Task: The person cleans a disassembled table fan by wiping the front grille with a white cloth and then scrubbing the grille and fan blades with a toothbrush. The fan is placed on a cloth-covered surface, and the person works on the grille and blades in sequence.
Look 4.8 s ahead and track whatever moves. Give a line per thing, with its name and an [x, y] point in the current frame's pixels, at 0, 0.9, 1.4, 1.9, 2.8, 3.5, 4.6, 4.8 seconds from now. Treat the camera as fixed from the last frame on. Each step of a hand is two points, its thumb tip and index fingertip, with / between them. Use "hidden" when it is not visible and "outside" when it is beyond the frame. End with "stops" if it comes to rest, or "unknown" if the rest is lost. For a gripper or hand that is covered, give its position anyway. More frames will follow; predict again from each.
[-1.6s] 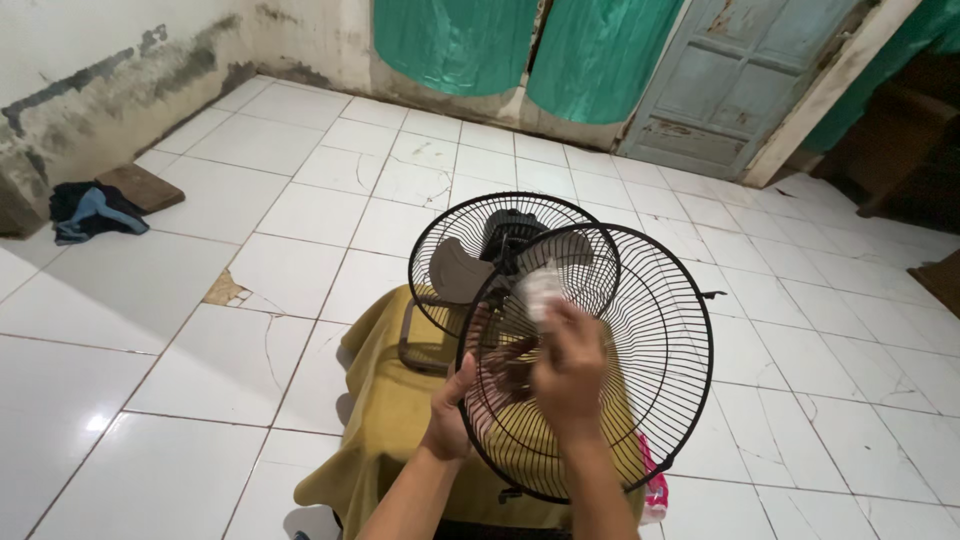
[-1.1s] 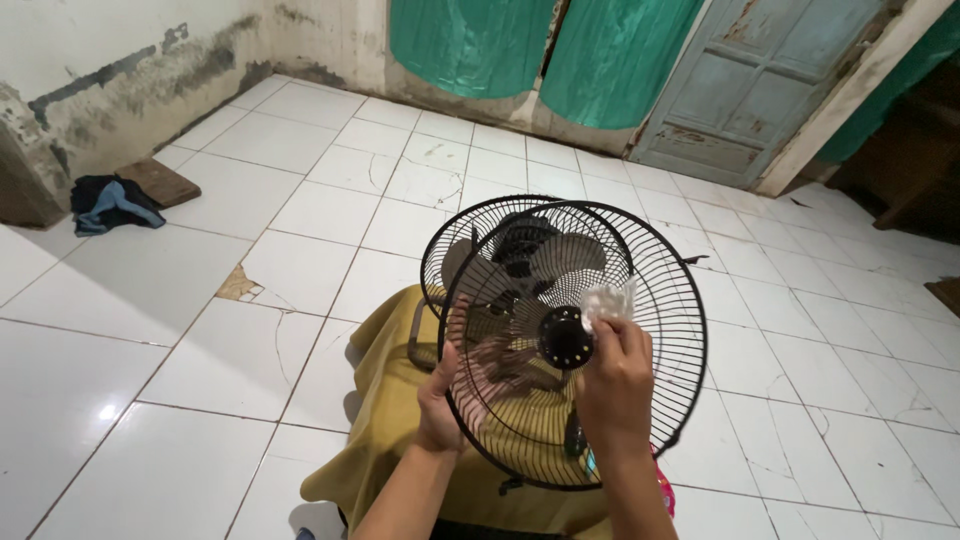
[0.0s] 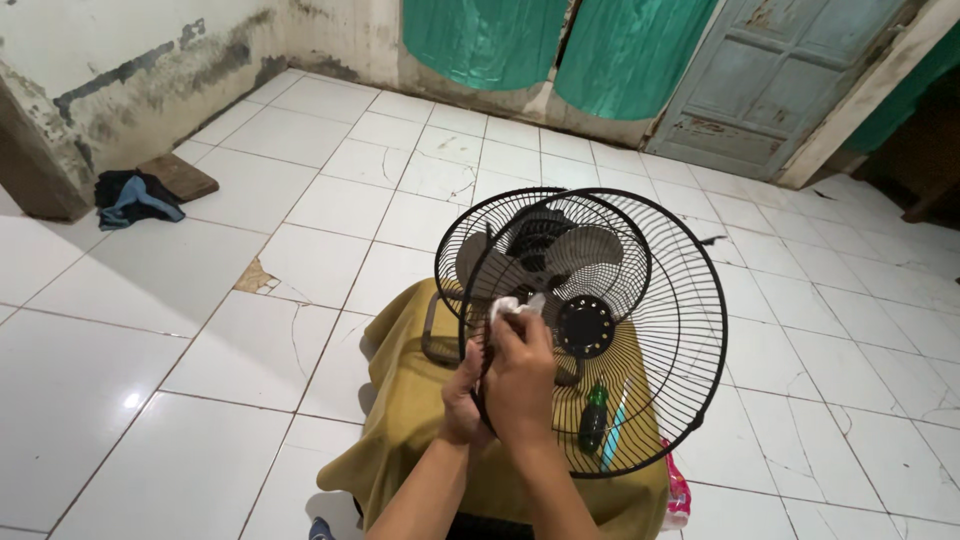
black wire front fan grille: [590, 330] [587, 323] [581, 318] [577, 324] [563, 299] [565, 305] [540, 221] [540, 211]
small white wiping cloth: [514, 309] [546, 312] [537, 315] [503, 332] [527, 310] [525, 305] [503, 253] [475, 264]
left hand: [468, 345]/[509, 325] [457, 348]/[511, 316] [452, 352]/[510, 324] [449, 348]/[503, 326] [430, 344]/[480, 311] [437, 340]/[492, 308] [401, 271]/[443, 224] [396, 254]/[445, 209]
right hand: [504, 343]/[498, 316] [537, 347]/[544, 325] [529, 350]/[525, 329] [500, 373]/[487, 342] [529, 350]/[517, 318] [533, 332]/[519, 308] [509, 289]/[499, 267] [485, 300]/[470, 272]

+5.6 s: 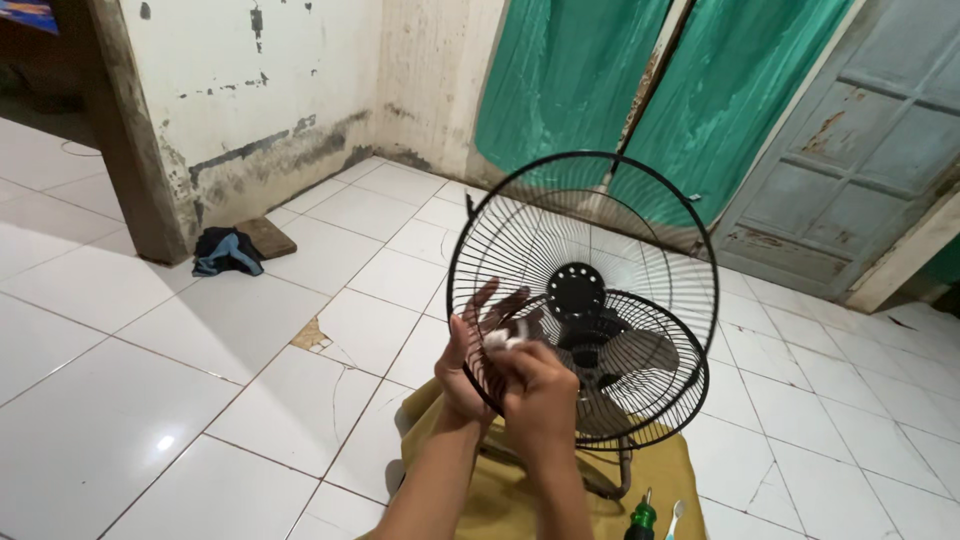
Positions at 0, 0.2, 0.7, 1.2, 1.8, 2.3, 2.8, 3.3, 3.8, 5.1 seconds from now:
black wire front fan grille: [579, 291] [581, 288] [606, 301] [574, 286] [565, 290] [573, 283] [586, 300] [571, 292] [571, 287] [584, 297]
small white wiping cloth: [502, 341] [534, 318] [529, 317] [510, 350] [514, 336] [524, 329] [520, 333] [542, 328] [490, 376] [581, 305]
left hand: [450, 318]/[492, 282] [457, 321]/[495, 285] [471, 325]/[512, 291] [434, 317]/[490, 277] [435, 317]/[482, 285] [437, 322]/[486, 281] [456, 317]/[502, 295] [441, 320]/[489, 285] [428, 319]/[481, 281] [447, 317]/[498, 290]
right hand: [517, 374]/[499, 353] [529, 344]/[528, 326] [524, 335]/[529, 318] [524, 379]/[499, 355] [520, 357]/[503, 340] [529, 354]/[518, 330] [520, 356]/[515, 334] [529, 346]/[530, 336] [495, 400]/[479, 386] [588, 330]/[574, 307]

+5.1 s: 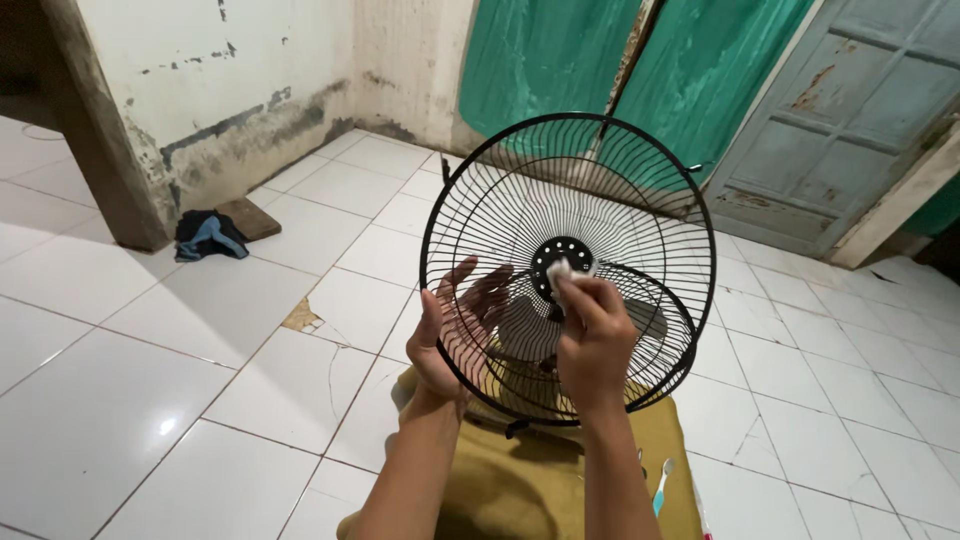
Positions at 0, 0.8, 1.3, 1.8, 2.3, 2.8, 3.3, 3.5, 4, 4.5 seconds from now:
small white wiping cloth: [562, 276] [520, 333] [519, 329] [551, 361] [547, 387] [535, 367] [502, 355] [553, 307] [502, 306] [502, 301]
left hand: [425, 291]/[477, 262] [430, 291]/[482, 265] [427, 296]/[478, 266] [425, 289]/[471, 262] [428, 287]/[475, 266] [450, 303]/[479, 254] [474, 349]/[478, 266] [477, 357]/[473, 265] [475, 356]/[479, 270] [469, 360]/[471, 280]
right hand: [570, 301]/[556, 278] [531, 355]/[509, 338] [541, 349]/[525, 332] [561, 366]/[548, 355] [540, 427]/[542, 409] [532, 392]/[522, 372] [507, 400]/[492, 365] [564, 333]/[545, 307] [506, 329]/[497, 305] [505, 321]/[498, 301]

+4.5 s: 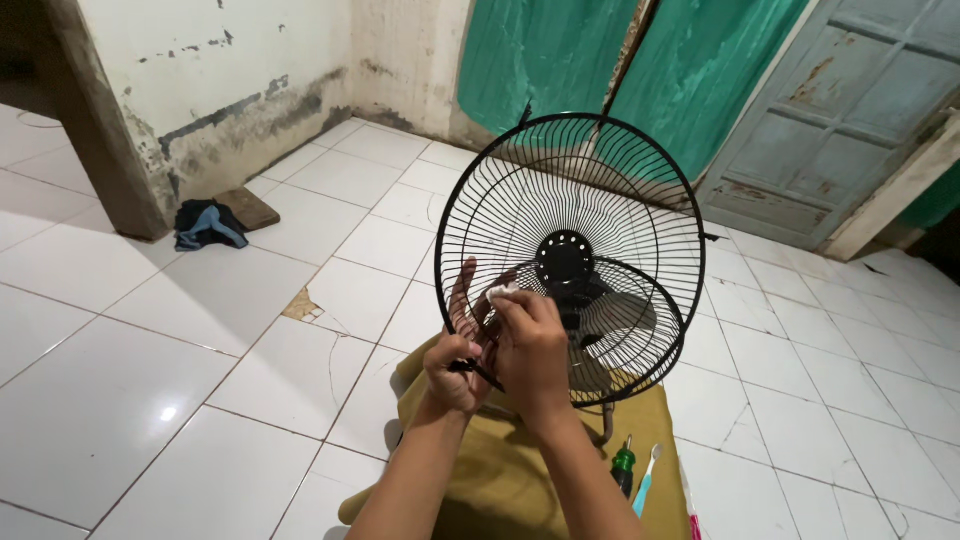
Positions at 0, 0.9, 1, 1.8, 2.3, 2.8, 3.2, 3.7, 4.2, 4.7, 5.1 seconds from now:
black wire front fan grille: [567, 258] [584, 293] [583, 303] [564, 439] [525, 499] [509, 493] [507, 496] [509, 497] stops
small white wiping cloth: [501, 294] [517, 311] [510, 332] [478, 459] [445, 515] [475, 475] [434, 503] [443, 510] [448, 507] [457, 510] [443, 525]
left hand: [468, 353]/[470, 272] [483, 380]/[515, 305] [480, 392]/[494, 303] [466, 505]/[495, 472] outside/[459, 524] [429, 530]/[446, 516] [426, 503]/[441, 508] [425, 529]/[437, 522] [424, 536]/outside [422, 532]/[441, 527] [423, 530]/[438, 525]
right hand: [505, 314]/[497, 294] [526, 341]/[511, 318] [514, 360]/[502, 337] [493, 477]/[480, 458] [457, 518]/[448, 506] [482, 486]/[476, 469] [444, 518]/[436, 505] [456, 527]/[445, 521] [470, 522]/[448, 517] [486, 527]/[466, 520] outside/[441, 526]

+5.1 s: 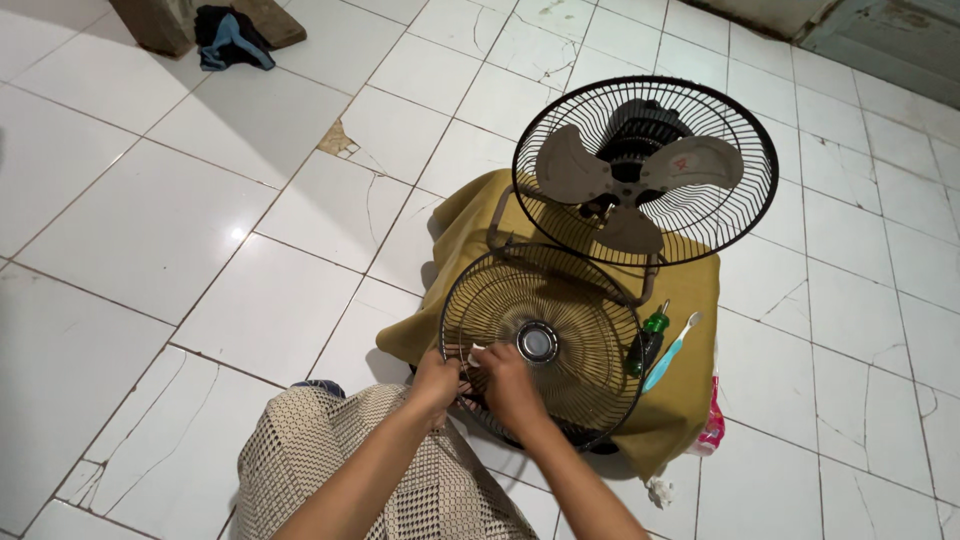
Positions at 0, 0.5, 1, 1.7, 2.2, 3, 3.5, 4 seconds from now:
small white wiping cloth: [475, 355] [495, 316] [491, 322] [480, 353] [465, 376] [477, 369] [490, 364] [505, 353]
left hand: [457, 357]/[470, 355] [459, 357]/[476, 360] [456, 359]/[469, 355] [455, 359]/[467, 363] [449, 329]/[471, 351] [463, 360]/[470, 362] stops
right hand: [495, 371]/[474, 356] [514, 340]/[496, 324] [508, 352]/[485, 331] [490, 374]/[478, 361] [474, 392]/[466, 382] [488, 383]/[480, 372] [495, 380]/[486, 369] [519, 372]/[503, 359]

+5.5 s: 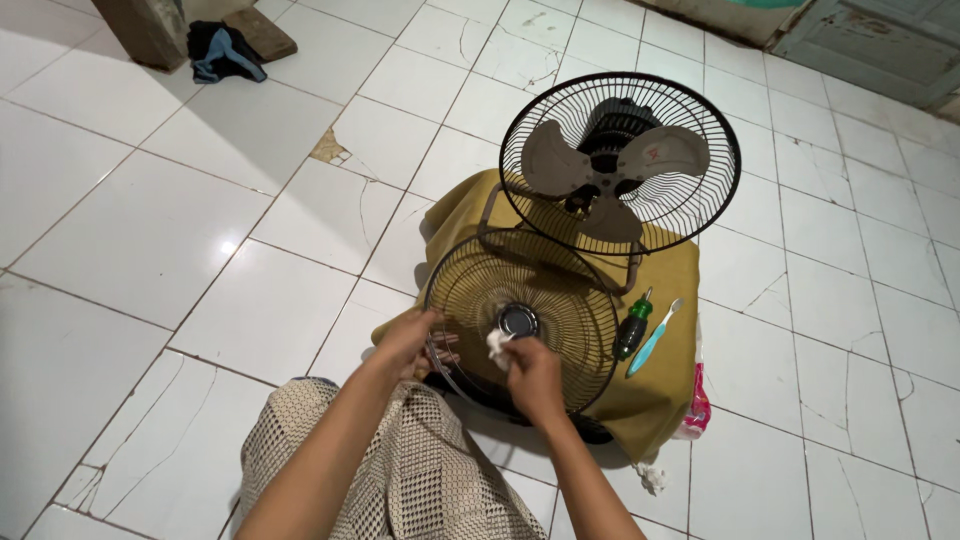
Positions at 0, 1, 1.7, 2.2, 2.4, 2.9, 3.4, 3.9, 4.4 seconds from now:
small white wiping cloth: [498, 347] [453, 353] [469, 350] [458, 362] [491, 337] [468, 361] [460, 371] [465, 369] [478, 337]
left hand: [437, 319]/[443, 320] [436, 329]/[461, 344] [435, 333]/[469, 341] [439, 326]/[472, 343] [436, 331]/[470, 339] [436, 328]/[469, 341] [437, 328]/[469, 334] [450, 348]/[460, 347] [436, 330]/[457, 343]
right hand: [508, 358]/[502, 344] [459, 367]/[454, 359] [488, 365]/[472, 356] [474, 371]/[469, 363] [499, 349]/[492, 340] [478, 379]/[473, 370] [475, 374]/[471, 362] [491, 372]/[477, 358] [484, 356]/[475, 341]

